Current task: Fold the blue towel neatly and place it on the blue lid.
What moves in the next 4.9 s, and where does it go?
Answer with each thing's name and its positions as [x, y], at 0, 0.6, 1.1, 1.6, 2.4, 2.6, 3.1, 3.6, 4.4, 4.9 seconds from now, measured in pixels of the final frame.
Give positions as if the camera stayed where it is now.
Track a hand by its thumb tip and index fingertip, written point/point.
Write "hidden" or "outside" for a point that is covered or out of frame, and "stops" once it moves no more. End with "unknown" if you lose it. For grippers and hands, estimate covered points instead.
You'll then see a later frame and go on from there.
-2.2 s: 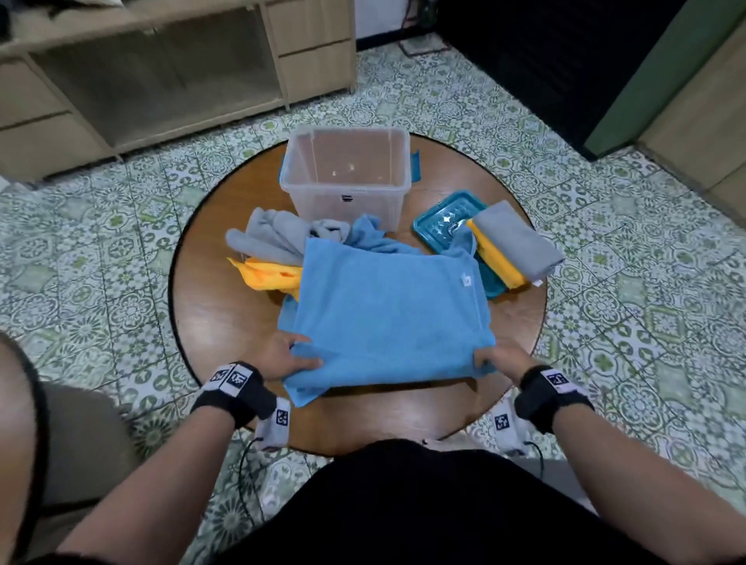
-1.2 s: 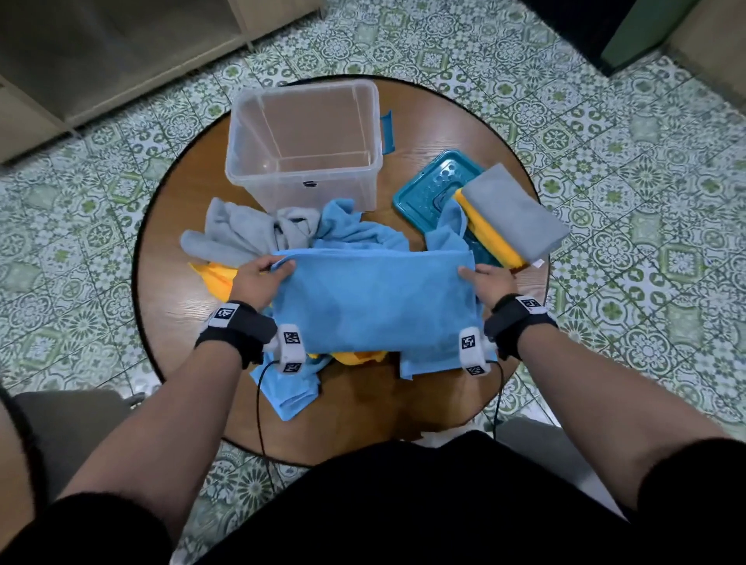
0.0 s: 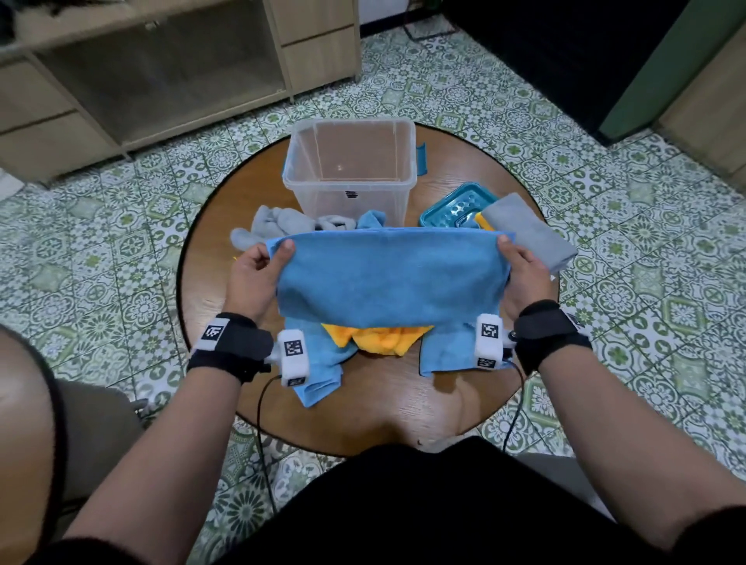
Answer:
blue microfiber towel: [393, 277] [380, 298] [399, 317] [404, 300] [408, 299] [420, 291] [426, 292] [422, 290] [421, 295] [395, 309]
left hand: [291, 240]/[279, 261] [312, 249]/[303, 259] [387, 281]/[391, 270] [362, 296]/[377, 278] [344, 265]/[353, 280] [366, 308]/[362, 279] [383, 304]/[371, 286] [360, 288]/[357, 286] [358, 292]/[359, 290] [320, 276]/[350, 281]
right hand: [498, 238]/[497, 248] [438, 254]/[443, 261] [402, 266]/[401, 273] [422, 269]/[418, 263] [470, 265]/[453, 261] [469, 267]/[461, 266] [469, 267]/[461, 269] [467, 272]/[458, 270] [465, 268]/[456, 268] [455, 294]/[446, 289]

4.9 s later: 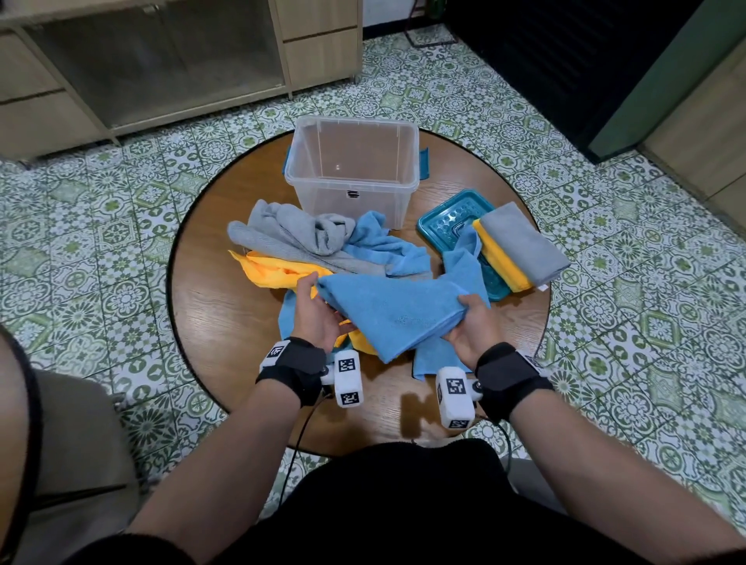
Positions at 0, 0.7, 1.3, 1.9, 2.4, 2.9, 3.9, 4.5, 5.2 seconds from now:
blue microfiber towel: [394, 310] [397, 307] [401, 367] [385, 402] [389, 391] [387, 391] [384, 389] [382, 398] [380, 395]
left hand: [321, 273]/[351, 280] [378, 252]/[386, 252] [353, 343]/[356, 319] [349, 422]/[330, 432] [343, 384]/[337, 389] [356, 422]/[354, 389] [346, 376]/[326, 401] [340, 382]/[330, 395] [340, 379]/[324, 394]
right hand: [454, 298]/[445, 293] [438, 273]/[419, 267] [427, 320]/[421, 317] [405, 415]/[422, 419] [424, 380]/[429, 379] [426, 400]/[421, 384] [422, 377]/[425, 390] [413, 376]/[432, 393] [416, 368]/[438, 383]

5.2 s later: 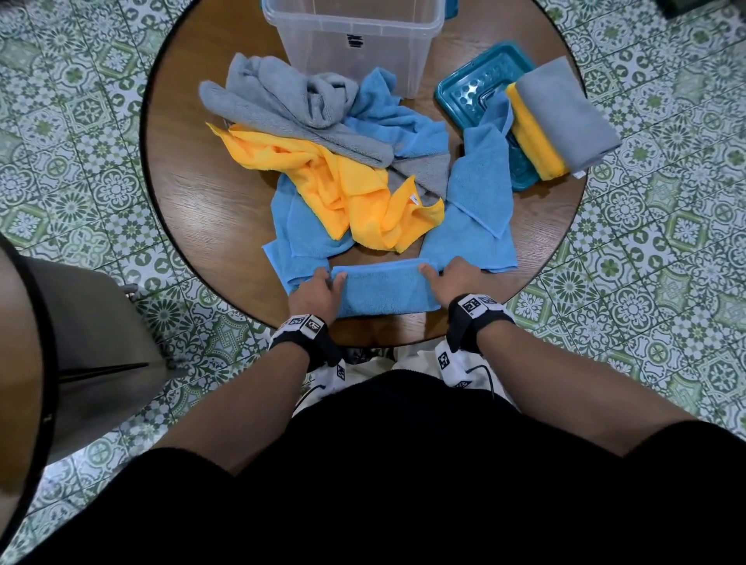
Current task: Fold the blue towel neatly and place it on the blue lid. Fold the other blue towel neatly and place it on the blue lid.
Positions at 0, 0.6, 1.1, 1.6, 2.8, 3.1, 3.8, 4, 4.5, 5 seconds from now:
blue microfiber towel: [384, 288] [374, 291] [373, 284] [433, 258] [556, 216] [553, 215] [545, 221] stops
blue microfiber towel: [480, 196] [480, 196] [480, 196] [480, 196] [480, 196] [476, 170] [458, 161] [460, 155] [409, 130] [404, 123]
left hand: [342, 271]/[326, 286] [361, 278]/[330, 298] [376, 278]/[360, 273] [431, 205]/[409, 204] [532, 225]/[504, 226] [488, 196]/[471, 181] [419, 131]/[409, 139] [433, 111]/[431, 117] [382, 79]/[361, 20] [347, 165]/[327, 160]
right hand: [424, 262]/[446, 278] [408, 298]/[385, 286] [384, 294]/[389, 262] [441, 242]/[445, 262] [562, 220]/[574, 245] [531, 241]/[537, 228] [482, 202]/[492, 182] [429, 182]/[456, 119] [416, 32]/[415, 82] outside

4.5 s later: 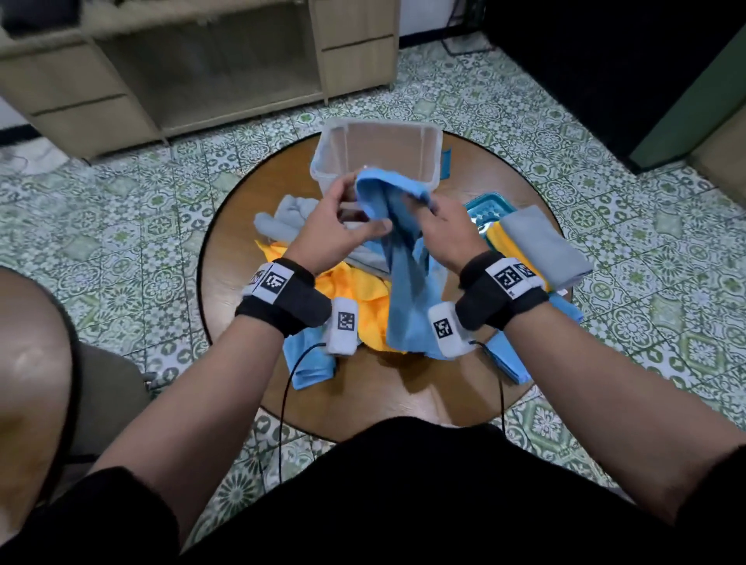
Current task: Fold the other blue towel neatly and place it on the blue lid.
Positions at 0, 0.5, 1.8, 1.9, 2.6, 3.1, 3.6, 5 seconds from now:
blue microfiber towel: [406, 256] [401, 252] [385, 229] [387, 243] [378, 308] [378, 312] [380, 265] [381, 380]
left hand: [385, 224]/[373, 188] [358, 278]/[343, 274] [230, 187]/[246, 178] [249, 189]/[257, 171] [280, 342]/[300, 328] [305, 273]/[301, 290] [277, 241]/[278, 245] [300, 359]/[295, 363]
right hand: [409, 197]/[411, 225] [450, 136]/[454, 168] [565, 162]/[557, 188] [552, 167]/[529, 174] [474, 307]/[464, 316] [454, 278]/[460, 300] [476, 224]/[479, 222] [472, 347]/[470, 349]

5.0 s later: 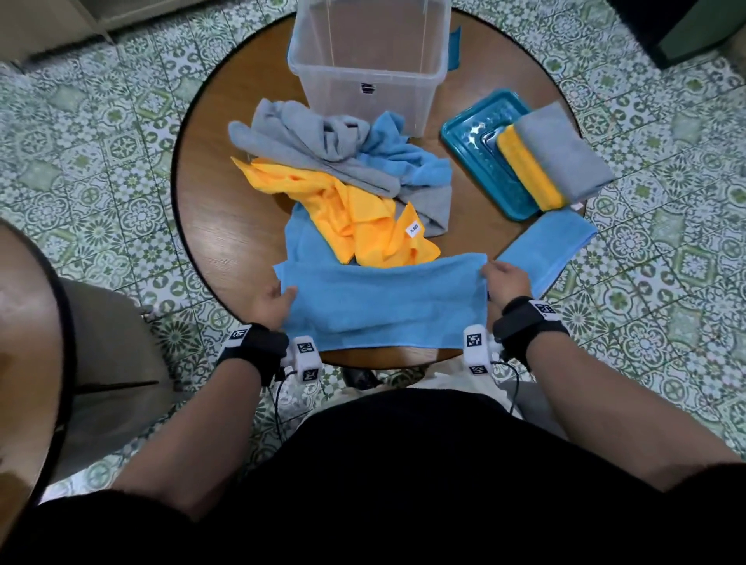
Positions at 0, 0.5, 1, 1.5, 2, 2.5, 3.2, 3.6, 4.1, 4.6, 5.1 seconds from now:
blue microfiber towel: [384, 304] [381, 273] [385, 263] [381, 268] [382, 265] [389, 233] [389, 225] [391, 224] [439, 215] [407, 213] [389, 236]
left hand: [298, 286]/[293, 291] [268, 247]/[270, 255] [374, 224]/[374, 219] [369, 225]/[372, 211] [372, 249]/[388, 221] [346, 228]/[341, 217] [350, 185]/[349, 179] [354, 200]/[336, 184] [383, 244]/[372, 229] [370, 193]/[350, 168] [382, 206]/[352, 182]
right hand: [479, 267]/[475, 269] [481, 239]/[481, 254] [399, 223]/[395, 224] [386, 227]/[381, 228] [394, 230]/[399, 233] [432, 183]/[435, 195] [465, 185]/[456, 187] [468, 179]/[461, 188] [481, 153]/[468, 160] [485, 182]/[472, 193] [393, 214]/[401, 209]

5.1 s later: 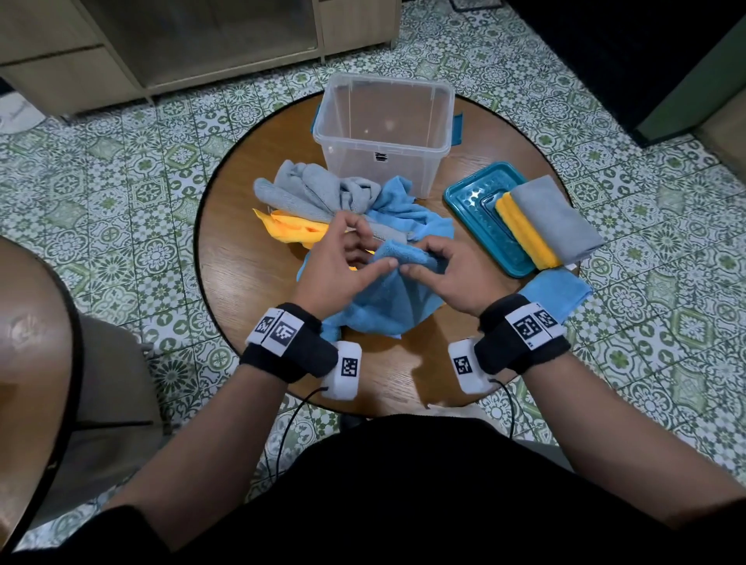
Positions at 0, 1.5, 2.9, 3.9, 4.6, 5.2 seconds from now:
blue microfiber towel: [397, 288] [393, 242] [387, 354] [455, 314] [550, 300] [543, 308]
left hand: [393, 260]/[366, 238] [341, 265]/[339, 229] [357, 336]/[333, 358] [458, 295]/[449, 286] [549, 322]/[518, 305] [526, 301]/[505, 304]
right hand: [402, 268]/[409, 264] [456, 246]/[454, 249] [432, 339]/[437, 357] [448, 317]/[448, 302] [582, 283]/[592, 282] [573, 281]/[575, 279]

